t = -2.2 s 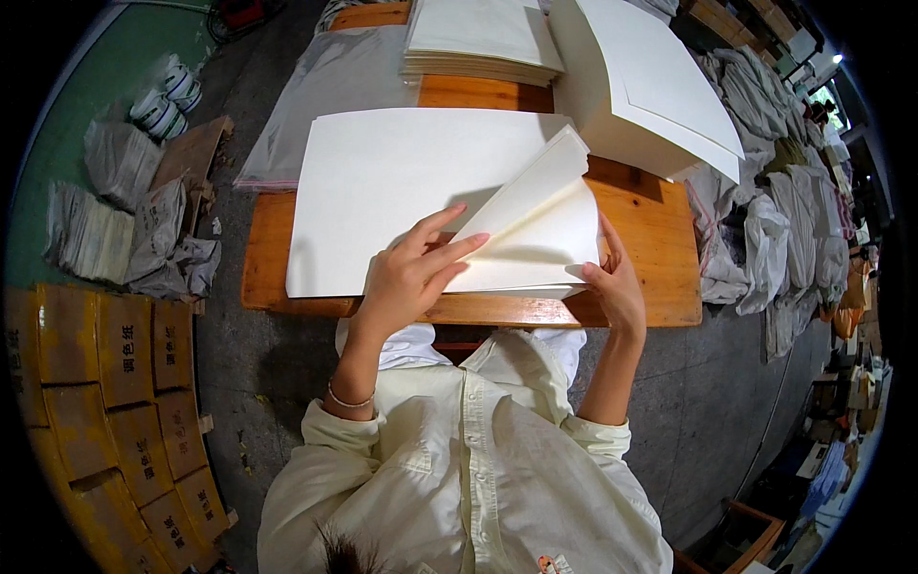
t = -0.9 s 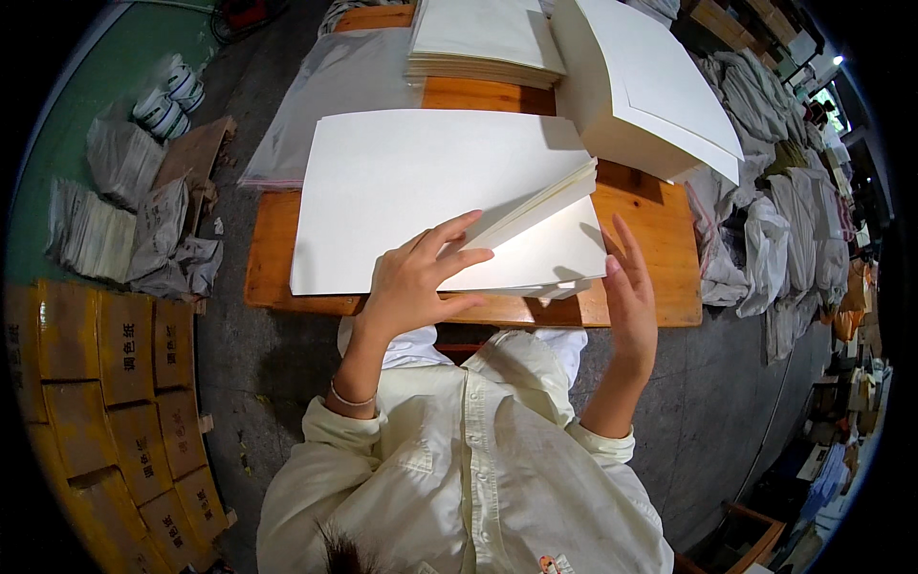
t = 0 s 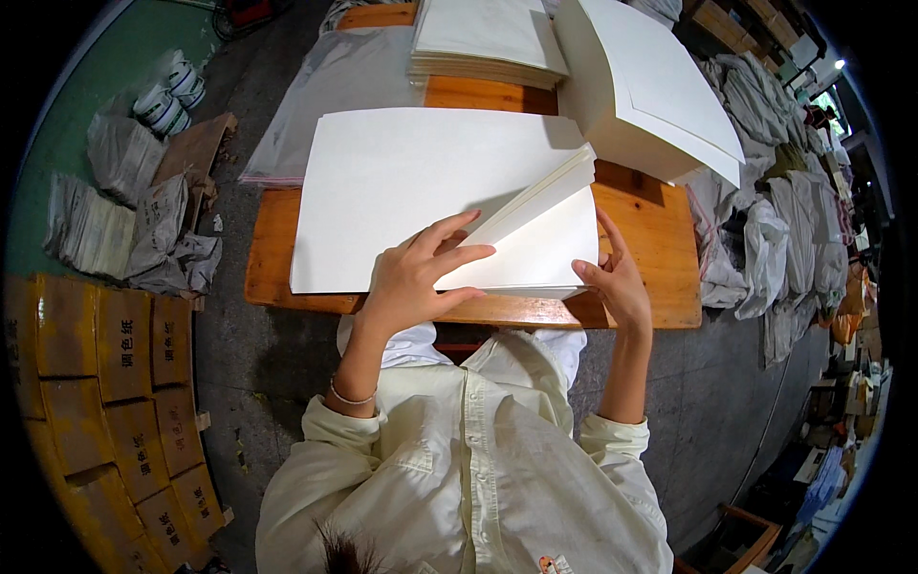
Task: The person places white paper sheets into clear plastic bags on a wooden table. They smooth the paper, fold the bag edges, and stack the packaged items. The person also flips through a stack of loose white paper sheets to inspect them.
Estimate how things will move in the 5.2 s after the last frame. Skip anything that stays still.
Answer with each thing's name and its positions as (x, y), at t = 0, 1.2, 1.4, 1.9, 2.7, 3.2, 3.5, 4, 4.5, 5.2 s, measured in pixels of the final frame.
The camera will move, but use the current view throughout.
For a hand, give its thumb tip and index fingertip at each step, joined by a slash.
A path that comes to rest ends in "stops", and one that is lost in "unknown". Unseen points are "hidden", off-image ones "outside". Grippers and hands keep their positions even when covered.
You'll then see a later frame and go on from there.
left hand: (478, 299)/(492, 252) (471, 281)/(497, 244) (461, 259)/(489, 231) (473, 282)/(499, 251) (468, 274)/(496, 248) (473, 279)/(500, 249) (463, 263)/(492, 240) (473, 281)/(498, 253) (472, 281)/(496, 254) (469, 274)/(497, 253)

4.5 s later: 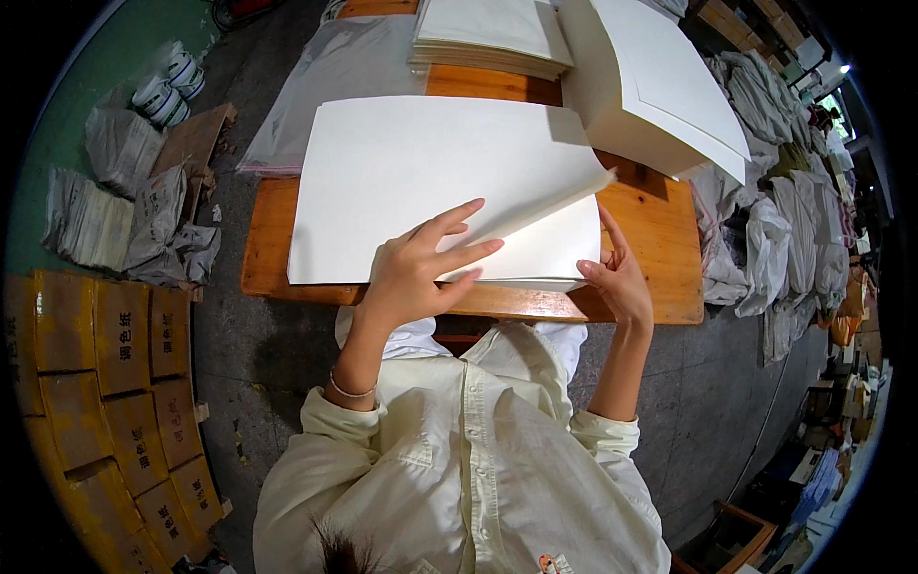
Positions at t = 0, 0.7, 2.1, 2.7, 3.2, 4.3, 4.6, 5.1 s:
batch of white paper sheets: (442, 179) (441, 179) (438, 179) (440, 180) (436, 177) (476, 114) (480, 113) (462, 189)
left hand: (473, 273)/(498, 245) (470, 265)/(499, 244) (461, 252)/(492, 237) (459, 245)/(493, 233) (465, 257)/(495, 234) (296, 144)/(310, 115) (317, 147)/(322, 120) (302, 91)/(290, 97)
right hand: (580, 262)/(597, 209) (575, 263)/(596, 208) (579, 268)/(595, 212) (606, 235)/(610, 218) (594, 140)/(560, 157) (641, 186)/(642, 145) (634, 177)/(629, 147) (601, 215)/(593, 208)

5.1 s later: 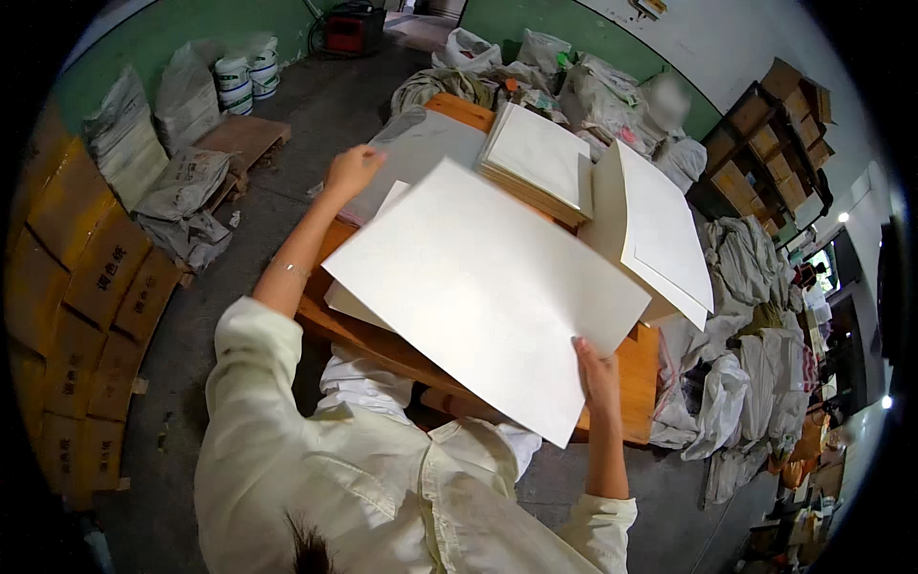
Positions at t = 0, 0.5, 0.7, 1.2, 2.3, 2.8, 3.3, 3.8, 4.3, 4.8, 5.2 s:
batch of white paper sheets: (483, 294) (482, 309) (482, 310) (502, 318) (513, 444) (518, 462) (515, 464) (534, 409) (522, 402) (507, 390) (504, 383)
clear plastic bag: (419, 155) (418, 160) (424, 161) (439, 142) (462, 257) (467, 278) (472, 279) (468, 270) (464, 272) (457, 269) (474, 272)
left hand: (394, 162)/(379, 161) (384, 185)/(381, 179) (396, 162)/(390, 164) (409, 65)/(399, 73) (410, 305)/(419, 266) (447, 340)/(442, 319) (433, 331)/(439, 330) (435, 321)/(428, 320) (413, 338)/(423, 322) (444, 301)/(461, 277) (484, 312)/(506, 290)
right hand: (583, 342)/(578, 336) (564, 352)/(560, 352) (563, 352)/(559, 351) (583, 375)/(581, 367) (612, 479)/(601, 472) (618, 494)/(607, 486) (622, 486)/(613, 485) (620, 462)/(608, 462) (600, 464)/(587, 461) (583, 456)/(570, 453) (579, 451)/(561, 448)

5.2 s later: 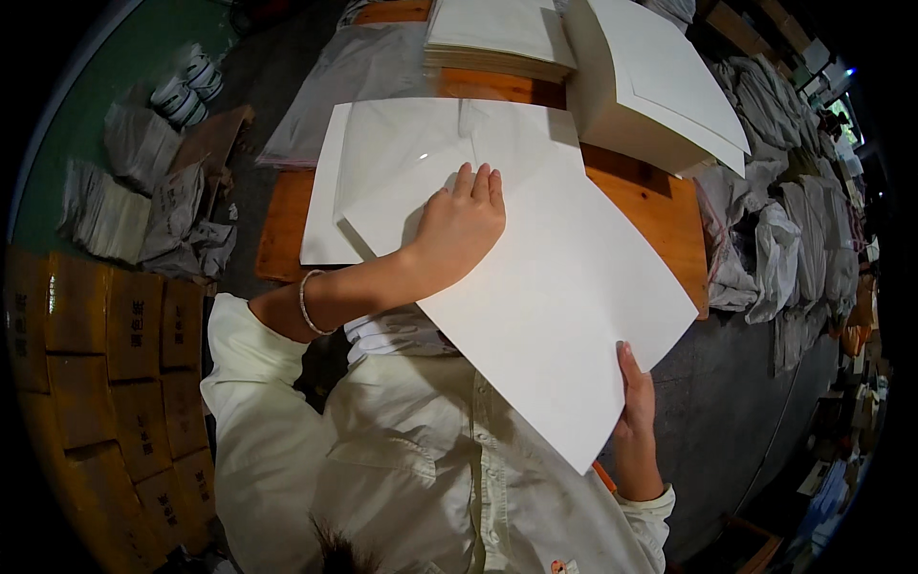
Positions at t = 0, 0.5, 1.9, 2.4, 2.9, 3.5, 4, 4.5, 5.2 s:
batch of white paper sheets: (519, 280) (516, 286) (499, 256) (486, 220) (473, 175) (471, 185) stops
clear plastic bag: (438, 165) (440, 167) (465, 180) (476, 184) (473, 179) (468, 187) (471, 186) (472, 193) (468, 199)
thin adhesive backing strip: hidden hidden hidden hidden hidden (462, 337) (462, 337) (492, 318) (615, 359)
left hand: (468, 205)/(485, 172) (466, 200)/(484, 163) (528, 255)/(536, 220) (530, 271)/(546, 235) (520, 297)/(552, 245) (358, 316)/(362, 311) (390, 339)/(406, 345) (391, 335)/(402, 350) (369, 340)/(382, 341)
right hand: (626, 344)/(608, 340) (621, 359)/(610, 349) (557, 382)/(540, 373) (532, 337)/(509, 351) (513, 282)/(512, 290) (467, 361)/(458, 338) (409, 347)/(409, 332) (410, 347)/(411, 332) (677, 369)/(678, 373)

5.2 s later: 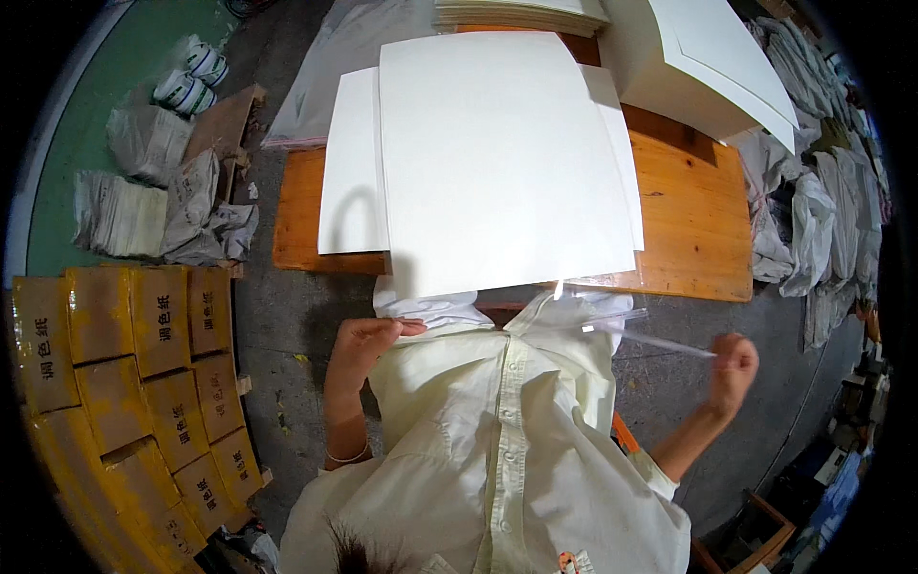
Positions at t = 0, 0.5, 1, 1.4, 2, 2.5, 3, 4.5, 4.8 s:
batch of white paper sheets: (502, 158) (502, 158) (502, 158) (502, 158) (513, 157) outside (505, 145) (519, 163) (522, 160)
clear plastic bag: (502, 168) (507, 169) (507, 169) (506, 171) (511, 160) outside (507, 144) (518, 167) (522, 165)
thin adhesive backing strip: (657, 342) (665, 331) (672, 321) hidden hidden hidden hidden hidden hidden
left hand: (400, 326)/(414, 325) (369, 307)/(361, 286) (403, 287)/(399, 269) (414, 286)/(421, 283) (407, 282)/(407, 273) unknown
right hand: (720, 359)/(720, 362) (734, 361)/(746, 352) (683, 325)/(679, 323) (728, 322)/(754, 305) (655, 261)/(656, 258) unknown

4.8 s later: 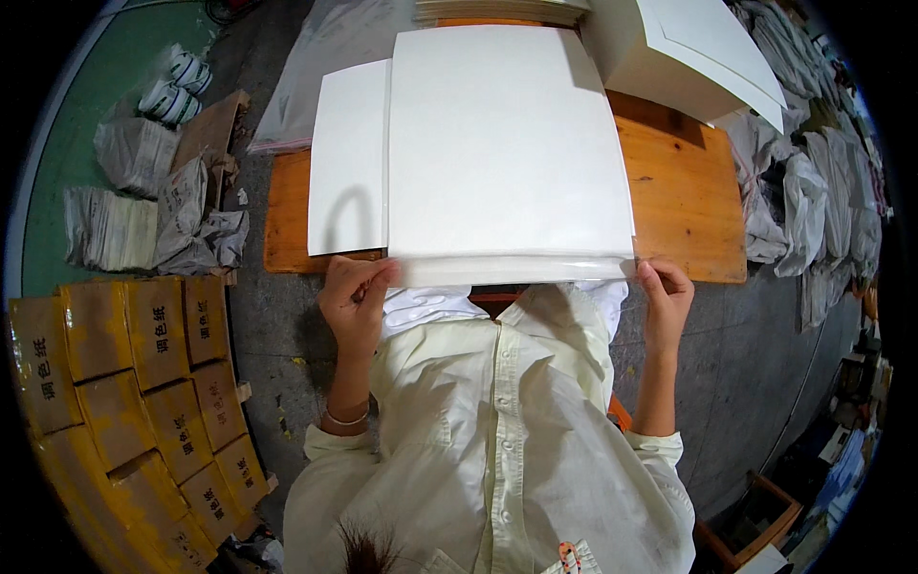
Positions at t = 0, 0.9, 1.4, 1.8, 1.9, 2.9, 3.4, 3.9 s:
batch of white paper sheets: (506, 151) (501, 135) (501, 133) stops
clear plastic bag: (506, 155) (501, 138) (501, 136) stops
left hand: (390, 268)/(387, 264) (390, 223)/(380, 223) (391, 223)/(380, 225) (390, 220)/(377, 216) (390, 220)/(374, 210) (516, 262)/(498, 189) (517, 260)/(504, 182) (464, 249)/(445, 185)
right hand: (638, 268)/(637, 266) (630, 225)/(632, 220) (622, 219)/(626, 218) (620, 217)/(643, 200) (620, 216)/(646, 200) (540, 245)/(553, 193) (541, 251)/(560, 190) (573, 248)/(592, 195)

